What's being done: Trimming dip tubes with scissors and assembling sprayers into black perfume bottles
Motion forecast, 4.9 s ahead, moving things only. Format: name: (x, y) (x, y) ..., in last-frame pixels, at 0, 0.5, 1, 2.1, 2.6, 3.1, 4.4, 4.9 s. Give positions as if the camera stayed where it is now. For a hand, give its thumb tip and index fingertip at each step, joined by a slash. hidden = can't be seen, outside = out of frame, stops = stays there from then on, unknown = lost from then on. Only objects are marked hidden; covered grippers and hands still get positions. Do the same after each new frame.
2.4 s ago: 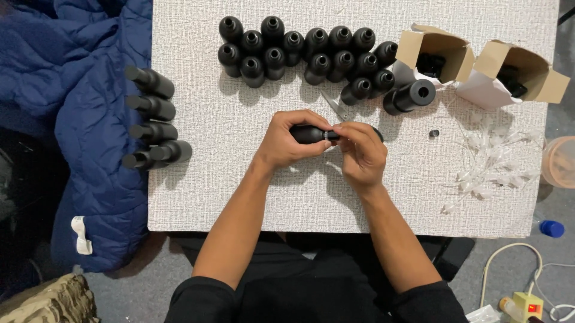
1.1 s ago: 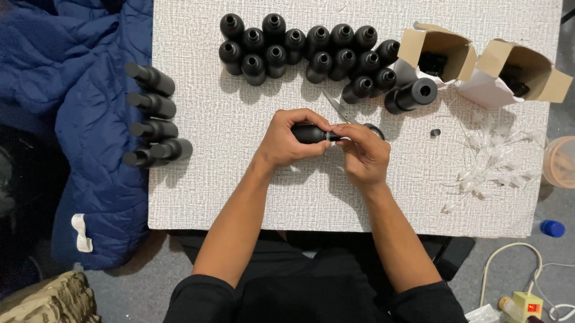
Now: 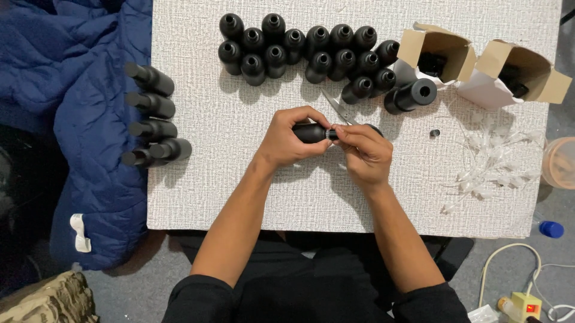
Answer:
black perfume bottle: (310, 133) (309, 132) (312, 131) (310, 132) (308, 138) (306, 151) (314, 150) (314, 149)
black cylindrical pressing tool: (411, 97) (411, 97) (411, 97) (366, 130) (362, 144) (356, 160) stops
left hand: (332, 142)/(330, 127) (334, 140)/(335, 128) (335, 139)/(336, 125) (332, 141)/(332, 127) (318, 140)/(324, 129) (307, 136)/(318, 144) (316, 133)/(344, 131) (316, 132)/(340, 130)
right hand: (334, 133)/(335, 133) (338, 136)/(334, 134) (401, 114)/(418, 104) (373, 133)/(397, 111) (357, 152)/(379, 139) (355, 163)/(350, 151) (376, 141)/(352, 148) (373, 139)/(350, 146)

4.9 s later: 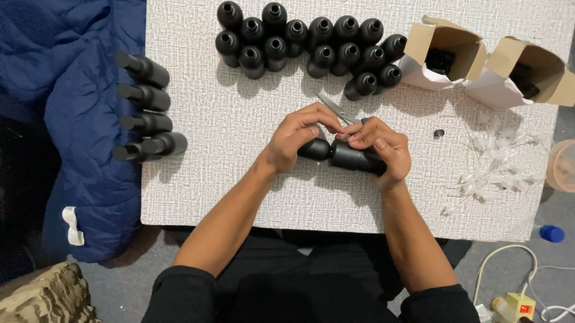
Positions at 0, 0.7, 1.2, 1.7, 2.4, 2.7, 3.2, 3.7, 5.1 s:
black perfume bottle: (314, 149) (306, 129) (308, 118) (317, 118) (314, 117) (319, 122) stops
small black sprayer collar: hidden (328, 126) (330, 108) (329, 111) (323, 112) (330, 117) (331, 115) (333, 112) hidden
black cylindrical pressing tool: (358, 158) (390, 141) (439, 116) (418, 101) stops
small black spray nozzle: (438, 134) hidden hidden hidden (453, 131) (419, 124) (354, 112) (352, 108) (338, 116)
left hand: (317, 131)/(341, 129) (308, 121)/(323, 108) (326, 129)/(324, 106) (335, 128)/(331, 103) (328, 127)/(327, 105) (335, 131)/(330, 109) (337, 124)/(329, 106) (337, 117)/(337, 103) (337, 129)/(337, 115)
right hand: (376, 140)/(351, 145) (454, 125)/(391, 138) (421, 121)/(478, 104) (396, 115)/(456, 101) (449, 129)/(459, 127) (359, 116)/(361, 112) (352, 109)/(358, 105) (351, 112)/(354, 98) (335, 120)/(341, 116)

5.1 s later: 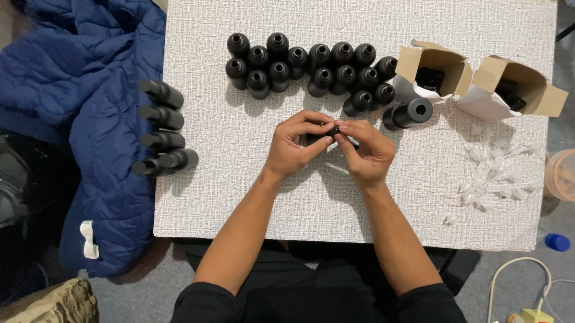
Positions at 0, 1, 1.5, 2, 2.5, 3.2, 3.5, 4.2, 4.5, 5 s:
black perfume bottle: (320, 136) (320, 130) (325, 148) stops
left hand: (336, 140)/(335, 128) (330, 127)/(329, 105) (336, 138)/(333, 111) (343, 149)/(336, 116) (341, 149)/(331, 123) (336, 143)/(327, 124) (338, 143)/(330, 119) (336, 139)/(328, 117) (337, 139)/(328, 118) (336, 144)/(327, 123)
right hand: (334, 133)/(339, 129) (317, 145)/(338, 114) (310, 156)/(338, 118) (310, 160)/(338, 122) (312, 162)/(336, 122) (309, 162)/(335, 120) (307, 158)/(335, 119) (309, 156)/(332, 111) (304, 155)/(331, 113) (307, 156)/(330, 116)

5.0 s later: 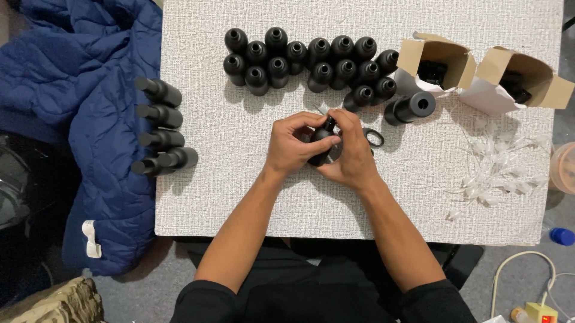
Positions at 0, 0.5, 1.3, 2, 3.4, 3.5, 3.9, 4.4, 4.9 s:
black perfume bottle: (322, 145) (322, 145) (321, 147) (332, 136) (324, 134) (321, 130) (329, 134) (326, 131) (311, 129)
small black sprayer collar: (330, 126) (331, 126) (329, 127) (345, 118) (338, 118) (335, 113) (346, 121) (349, 122) (340, 123)
small black spray nozzle: (332, 120) (332, 119) (330, 122) (348, 112) (342, 112) (338, 106) (353, 115) (357, 118) (346, 122)
right hand: (308, 152)/(330, 112) (311, 150)/(333, 113) (305, 156)/(329, 115) (318, 138)/(352, 103) (314, 152)/(348, 99) (325, 154)/(367, 97) (542, 81)/(541, 79) (559, 74)/(557, 82) (349, 135)/(365, 121)

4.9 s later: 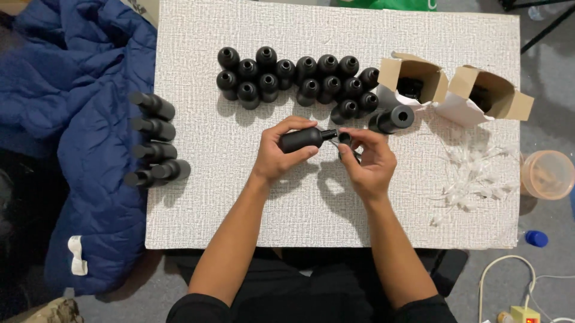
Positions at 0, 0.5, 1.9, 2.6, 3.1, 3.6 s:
black perfume bottle: (301, 140) (304, 147) (305, 147) (319, 152) (320, 157) (321, 159)
black bottle cap: (345, 138) (344, 139) (338, 142) (334, 130) stops
left hand: (321, 152)/(315, 125) (326, 161)/(322, 134) (324, 156)/(326, 137) (328, 159)/(333, 120) (329, 171)/(334, 119) (331, 171)/(329, 116)
right hand: (336, 145)/(351, 132) (341, 148)/(351, 132) (345, 147)/(347, 138) (304, 170)/(345, 119) (312, 169)/(335, 121) (307, 168)/(336, 122)

